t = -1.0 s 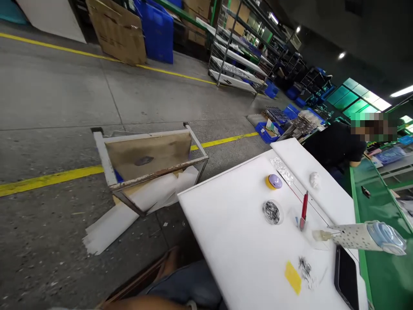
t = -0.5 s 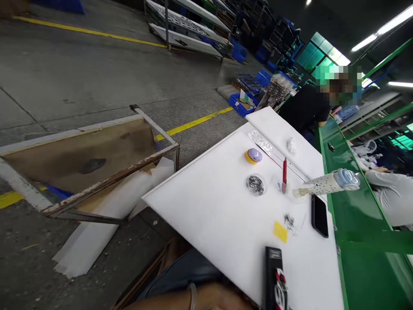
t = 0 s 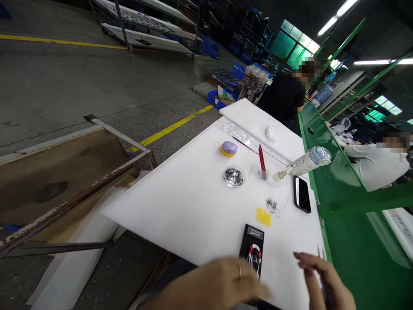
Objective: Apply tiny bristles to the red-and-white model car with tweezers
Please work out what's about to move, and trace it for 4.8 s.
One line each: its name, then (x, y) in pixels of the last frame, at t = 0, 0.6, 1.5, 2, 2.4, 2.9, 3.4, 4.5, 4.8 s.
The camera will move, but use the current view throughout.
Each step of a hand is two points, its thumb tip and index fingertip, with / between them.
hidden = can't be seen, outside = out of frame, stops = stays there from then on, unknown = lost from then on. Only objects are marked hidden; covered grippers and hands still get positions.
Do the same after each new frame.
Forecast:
red-and-white model car on black base: (254, 257) (254, 263) (257, 259) (256, 260) (255, 262) (257, 267) (262, 262) (269, 255) (270, 257)
black tweezers with yellow band: (322, 267) (301, 187) (308, 289) (309, 288) (336, 277) (303, 192) (323, 212) (298, 193) (310, 223)
thin glue applicator needle: (288, 170) (288, 172) (270, 272) (271, 273) (288, 249) (291, 172) stops
left hand: outside/(265, 268) outside/(257, 240) outside/(256, 240) outside/(256, 240) outside/(257, 242) outside/(254, 247) outside/(258, 244) outside/(261, 239) outside/(260, 238)
right hand: (307, 254)/(302, 251) (298, 168)/(298, 176) (290, 251)/(294, 273) (292, 250)/(296, 272) (316, 235)/(315, 247) (299, 165)/(301, 172) (312, 188)/(304, 190) (281, 189)/(288, 192) (289, 215)/(296, 220)

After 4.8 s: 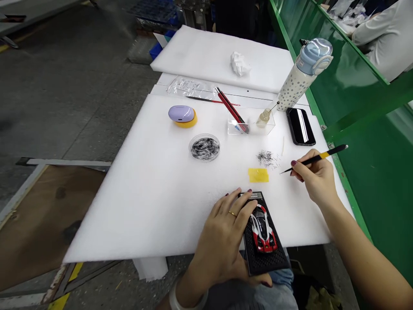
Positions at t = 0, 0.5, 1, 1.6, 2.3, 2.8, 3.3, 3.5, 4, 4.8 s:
black tweezers with yellow band: (315, 159) (309, 164) (308, 164) (301, 162) (292, 165) (298, 201) (293, 203) (292, 205) (292, 205) (299, 204)
left hand: (277, 286)/(257, 202) (275, 294)/(256, 202) (274, 292)/(257, 202) (276, 289)/(257, 203) (276, 293)/(257, 203) (277, 286)/(257, 202) (259, 235)/(256, 201) (262, 234)/(256, 201) (268, 248)/(256, 202) (266, 244)/(255, 201)
right hand: (287, 160)/(298, 162) (287, 168)/(295, 170) (286, 168)/(295, 169) (279, 169)/(285, 167) (270, 169)/(275, 168) (291, 199)/(294, 201) (283, 205)/(286, 207) (282, 206)/(286, 207) (281, 207)/(285, 208) (296, 204)/(298, 208)

